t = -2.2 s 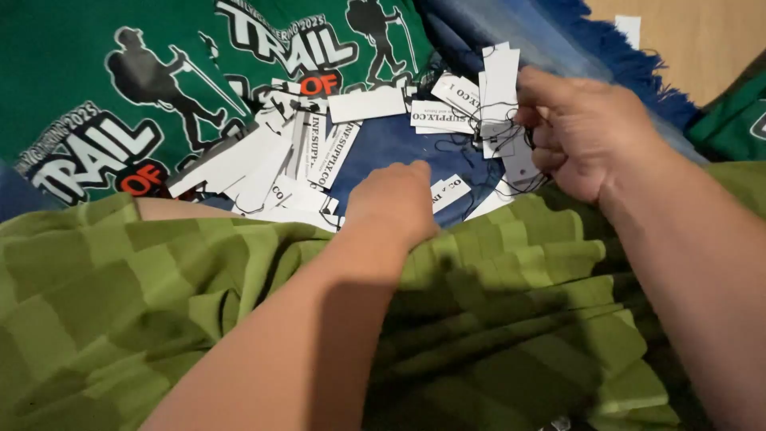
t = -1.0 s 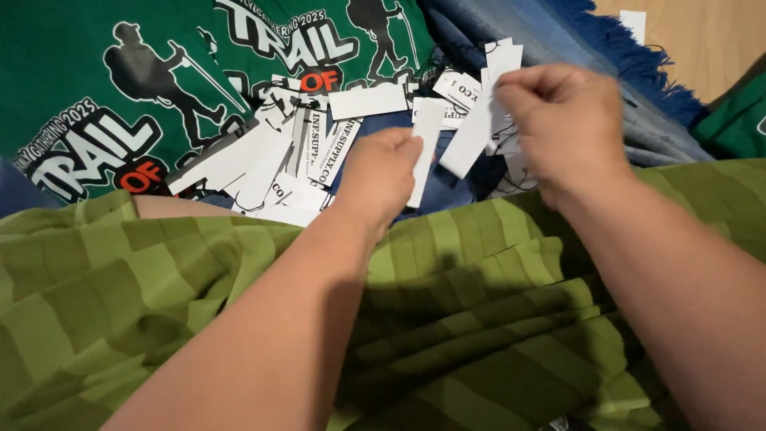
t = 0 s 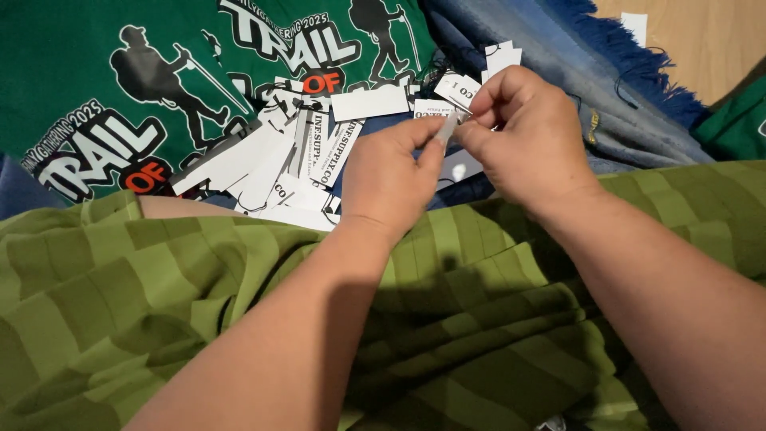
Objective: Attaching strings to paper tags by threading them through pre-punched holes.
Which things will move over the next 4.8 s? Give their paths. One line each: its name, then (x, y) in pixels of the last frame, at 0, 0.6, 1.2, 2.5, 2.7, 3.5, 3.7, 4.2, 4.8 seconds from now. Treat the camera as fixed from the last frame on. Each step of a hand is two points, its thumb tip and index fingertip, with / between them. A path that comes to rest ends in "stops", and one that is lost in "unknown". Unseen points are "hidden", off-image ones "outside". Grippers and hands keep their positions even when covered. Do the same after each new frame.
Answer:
white paper tag: (444, 134) (437, 183) (425, 188) (412, 175) (417, 175) (416, 183) (417, 178) (424, 171) (425, 168)
thin black string: (463, 119) (449, 142) (441, 143) (436, 147) (437, 138) (435, 131) stops
left hand: (432, 148)/(441, 128) (438, 147)/(445, 150) (431, 144)/(441, 149) (421, 140)/(424, 134) (418, 134)/(428, 131) (423, 120)/(437, 131) (416, 118)/(425, 121) (413, 122)/(426, 123) (425, 125)/(448, 130)
right hand: (466, 129)/(476, 118) (453, 153)/(449, 149) (447, 151)/(444, 142) (449, 161)/(450, 155) (452, 150)/(452, 157) (458, 144)/(449, 151) (456, 141)/(447, 147) (450, 132)/(442, 132) (442, 136)/(442, 144)

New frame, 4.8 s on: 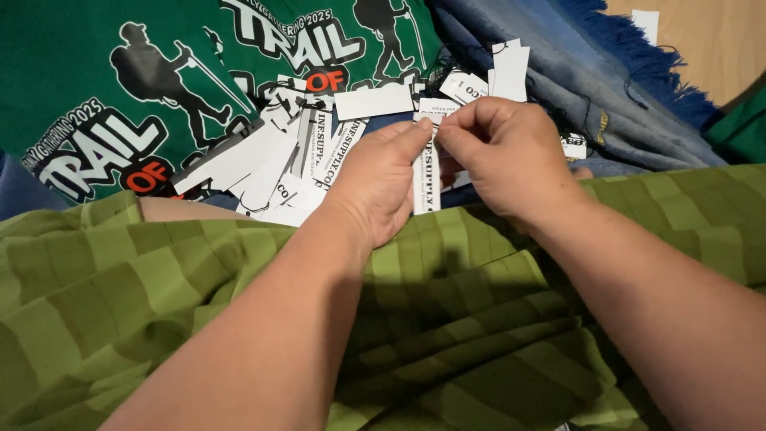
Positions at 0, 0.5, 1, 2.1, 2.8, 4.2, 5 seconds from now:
left hand: (426, 124)/(449, 129) (415, 119)/(433, 124) (410, 109)/(432, 123) (419, 118)/(441, 130) (417, 115)/(431, 124) (417, 134)/(425, 130) (417, 143)/(422, 134)
right hand: (443, 135)/(443, 143) (448, 121)/(439, 119) (438, 133)/(433, 139) (454, 128)/(451, 131) (437, 138)/(434, 143) (438, 147)/(442, 143) (458, 124)/(449, 120)

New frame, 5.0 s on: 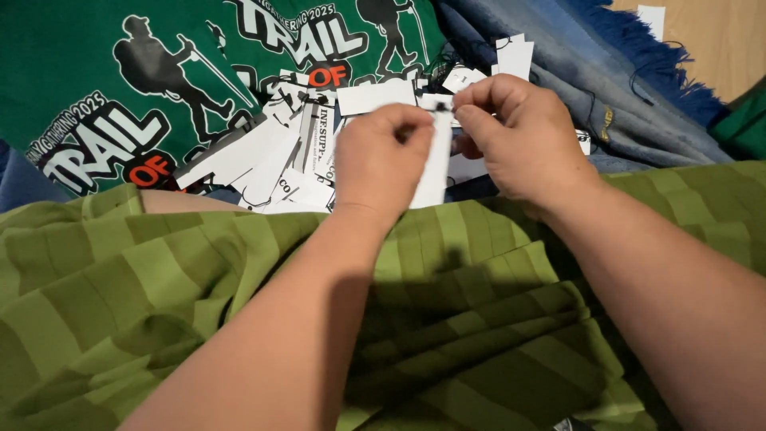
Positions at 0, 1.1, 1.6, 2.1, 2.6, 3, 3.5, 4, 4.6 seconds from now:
white paper tag: (466, 169) (436, 177) (444, 152) (460, 117) (441, 138) (411, 113) (442, 156) stops
thin black string: hidden hidden hidden hidden hidden (450, 114) (467, 84) (435, 108) (437, 121)
left hand: (422, 135)/(428, 126) (419, 215)/(393, 178) (434, 176)/(411, 180) (441, 151)/(432, 146) (433, 120)/(431, 117) (385, 119)/(355, 102) (421, 134)/(421, 119) (421, 137)/(426, 117) (427, 136)/(429, 110)
right hand: (465, 116)/(456, 112) (465, 176)/(455, 170) (470, 171)/(460, 153) (435, 141)/(449, 126) (433, 147)/(430, 154) (447, 127)/(447, 131) (473, 96)/(466, 104) (447, 120)/(444, 129) (451, 130)/(452, 133)

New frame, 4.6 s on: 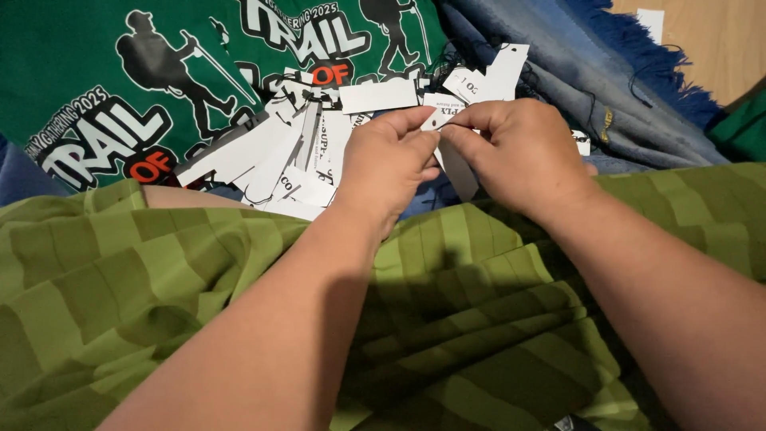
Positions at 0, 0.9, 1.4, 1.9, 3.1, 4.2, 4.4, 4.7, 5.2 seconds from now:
white paper tag: (454, 158) (453, 158) (459, 157) (450, 148) (538, 136) (469, 116) (470, 137) (472, 137) (464, 153)
thin black string: (442, 125) (440, 121) (443, 117) (445, 121) (414, 118) (440, 117) (438, 109) (440, 100) (452, 100)
left hand: (432, 139)/(434, 114) (424, 133)/(429, 116) (434, 125)/(440, 120) (432, 131)/(440, 128) (361, 95)/(363, 90) (435, 125)/(446, 134) (428, 116)/(436, 127) (430, 108)/(439, 110) (426, 121)/(433, 121)
right hand: (456, 133)/(456, 137) (462, 127)/(459, 131) (459, 126)/(454, 130) (458, 128)/(459, 137) (508, 90)/(512, 93) (468, 131)/(468, 97) (465, 135)/(454, 124) (471, 116)/(456, 90) (480, 92)/(468, 85)

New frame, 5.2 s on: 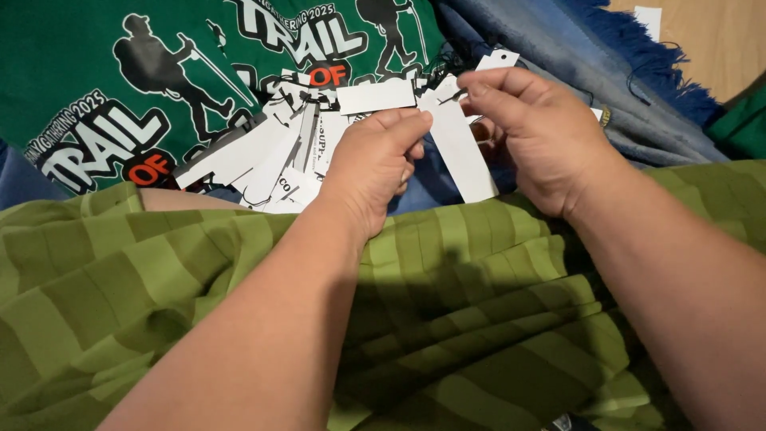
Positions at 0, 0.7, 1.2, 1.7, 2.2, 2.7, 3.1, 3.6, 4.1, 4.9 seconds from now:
white paper tag: (461, 152) (452, 155) (463, 158) (464, 158) (447, 163) (433, 169) (423, 155) (420, 179) (433, 174) (424, 161)
thin black string: (449, 99) (451, 101) (441, 109) (438, 115) (449, 103) (437, 113) (443, 107) (463, 112) (453, 117) (442, 109)
left hand: (423, 120)/(430, 121) (423, 109)/(434, 119) (422, 130)/(429, 135) (410, 128)/(422, 125) (426, 112)/(434, 126) (421, 105)/(444, 126) (420, 130)/(429, 118) (453, 114)/(456, 122) (437, 118)/(448, 120) (425, 122)/(421, 94)
right hand: (476, 91)/(464, 84) (465, 117)/(457, 88) (459, 122)/(461, 110) (461, 121)/(461, 85) (464, 109)/(455, 91) (455, 121)/(454, 119) (463, 127)/(461, 133) (464, 125)/(471, 135) (473, 119)/(466, 127) (462, 113)/(457, 118)

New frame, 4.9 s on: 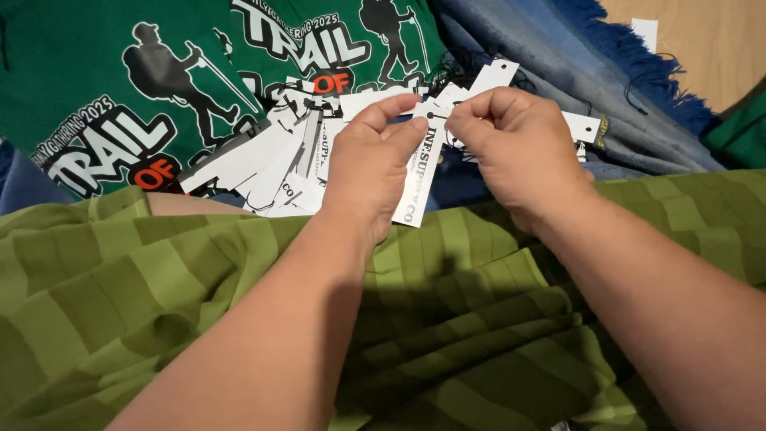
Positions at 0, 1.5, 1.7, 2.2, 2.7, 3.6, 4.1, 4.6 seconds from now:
left hand: (421, 130)/(417, 101) (446, 120)/(453, 127) (434, 124)/(451, 131) (421, 123)/(437, 122) (434, 121)/(445, 127) (410, 121)/(428, 112) (403, 112)/(421, 113) (434, 134)/(456, 140)

